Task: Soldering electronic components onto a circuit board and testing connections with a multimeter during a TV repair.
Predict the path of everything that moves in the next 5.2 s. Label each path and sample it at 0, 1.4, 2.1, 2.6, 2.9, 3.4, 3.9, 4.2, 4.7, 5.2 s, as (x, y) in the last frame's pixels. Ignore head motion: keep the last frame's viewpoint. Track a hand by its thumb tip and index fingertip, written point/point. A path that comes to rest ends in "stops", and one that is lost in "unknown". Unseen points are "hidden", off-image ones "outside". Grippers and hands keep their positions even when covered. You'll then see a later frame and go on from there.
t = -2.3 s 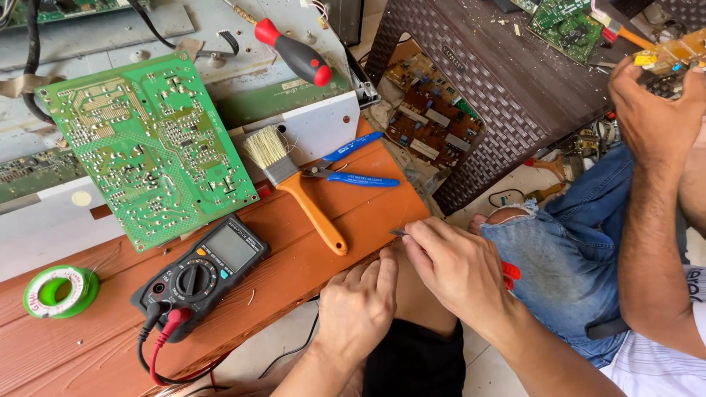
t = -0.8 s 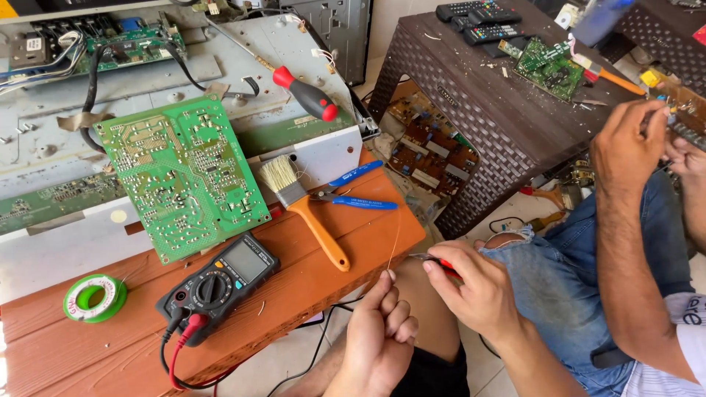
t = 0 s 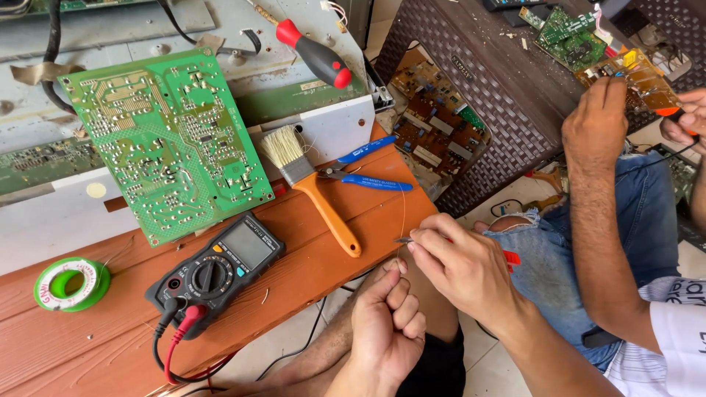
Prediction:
red-handled cutter: (485, 254) (413, 203) (330, 184) stops
thin copper wire: (403, 215) (293, 311) (287, 323) (281, 336) (275, 347) outside outside outside outside outside
left hand: (393, 271)/(396, 269) outside outside outside outside outside outside outside outside outside
right hand: (417, 244)/(417, 238) (393, 214)/(409, 189) outside unknown

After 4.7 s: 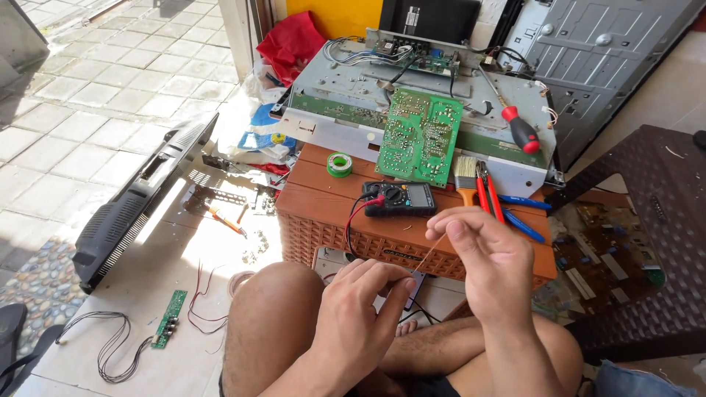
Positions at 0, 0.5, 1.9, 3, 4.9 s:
thin copper wire: (426, 256) (337, 176) hidden hidden hidden
left hand: (408, 287)/(407, 283) (331, 204)/(330, 202) (335, 154)/(334, 152) (322, 166)/(320, 167) (226, 212)/(229, 222)
right hand: (451, 225)/(437, 225) (365, 154)/(353, 132) (342, 139)/(333, 118) (614, 234)/(611, 229) unknown

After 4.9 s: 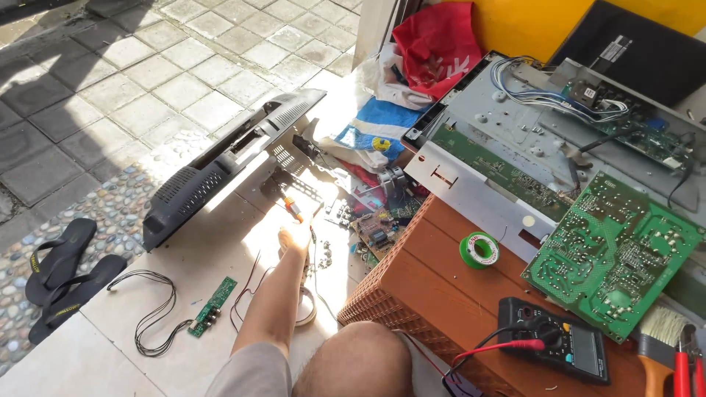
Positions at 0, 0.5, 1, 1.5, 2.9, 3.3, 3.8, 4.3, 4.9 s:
orange and black soldering iron: (295, 210) (290, 206) (294, 215) (411, 290) outside outside (683, 298) (641, 313) (636, 312)
left hand: (306, 217)/(306, 227) (300, 217)/(301, 225) (306, 247)/(300, 244) (418, 386)/(410, 352) outside (529, 242)/(529, 243) (501, 230)/(496, 226) (511, 236)/(507, 231) (510, 240)/(507, 233)

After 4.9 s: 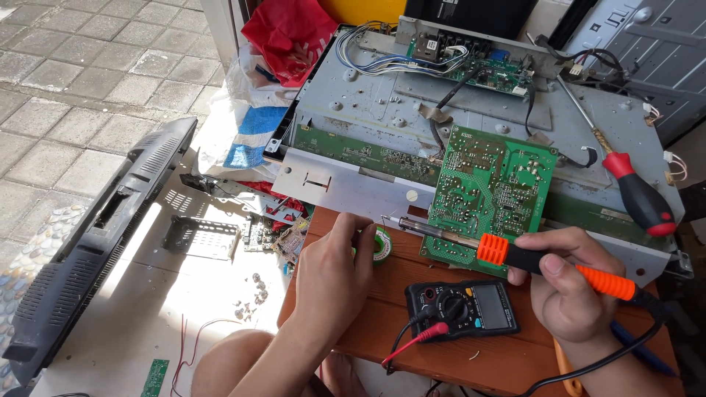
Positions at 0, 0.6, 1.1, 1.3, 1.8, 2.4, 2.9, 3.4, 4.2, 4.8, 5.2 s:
left hand: (370, 234)/(364, 229) (369, 233)/(364, 231) (368, 236)/(365, 231) (366, 237)/(364, 231) (366, 240)/(365, 234) (366, 243)/(363, 239) (366, 245)/(363, 243) (364, 248)/(361, 245) (356, 250)/(355, 249) stops

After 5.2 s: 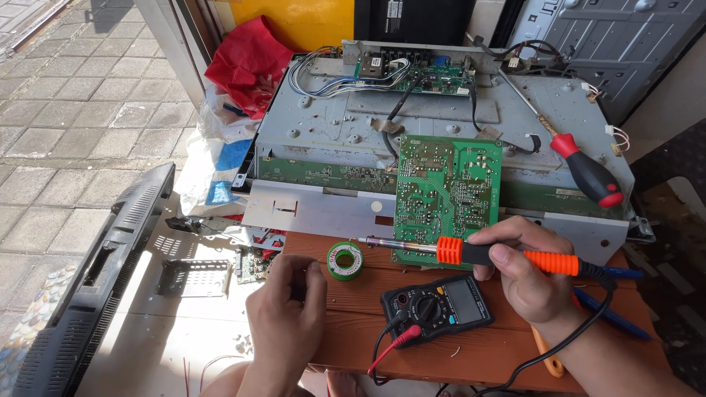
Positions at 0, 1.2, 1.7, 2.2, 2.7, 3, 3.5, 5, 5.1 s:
left hand: (315, 271)/(313, 270) (310, 270)/(309, 269) (307, 269)/(307, 269) (309, 270)/(308, 269) (307, 269)/(307, 269) (307, 269)/(306, 268) (298, 263)/(300, 257) (313, 264)/(312, 255) (313, 264)/(313, 256)
right hand: (500, 252)/(479, 244) (502, 252)/(481, 244) (502, 251)/(480, 244) (500, 251)/(479, 244) (500, 250)/(479, 242) (501, 250)/(479, 241) (511, 242)/(489, 236) (501, 250)/(476, 244) (500, 249)/(475, 244)

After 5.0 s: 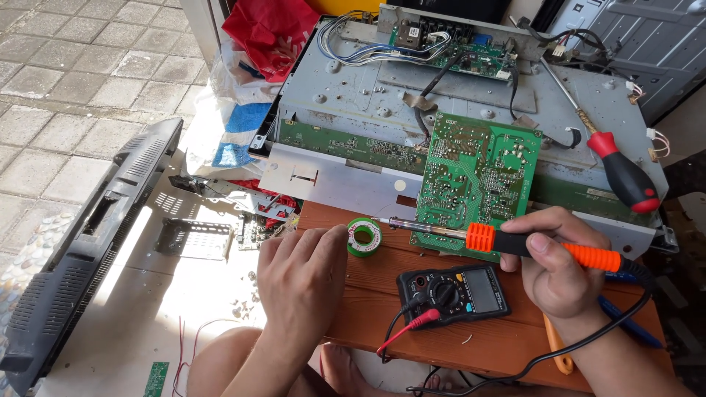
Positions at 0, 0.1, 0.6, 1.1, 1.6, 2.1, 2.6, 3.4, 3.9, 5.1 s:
orange and black soldering iron: (494, 240) (495, 240) (495, 240) (495, 239) (495, 239) (496, 238) (497, 238) (500, 237) (550, 219) (634, 236)
left hand: (341, 235)/(342, 226) (341, 235)/(343, 227) (342, 237)/(343, 229) (341, 239)/(344, 236) (339, 243)/(343, 237) (337, 246)/(342, 239) (334, 246)/(338, 240) (316, 241)/(318, 232) (318, 251)/(320, 247) (450, 239)/(459, 225)
right hand: (539, 242)/(512, 232) (538, 241)/(511, 233) (538, 240)/(514, 232) (537, 240)/(513, 233) (538, 240)/(514, 231) (538, 239)/(515, 231) (539, 240)/(514, 232) (541, 239)/(517, 230) (603, 222)/(568, 215) (691, 240)/(657, 233)

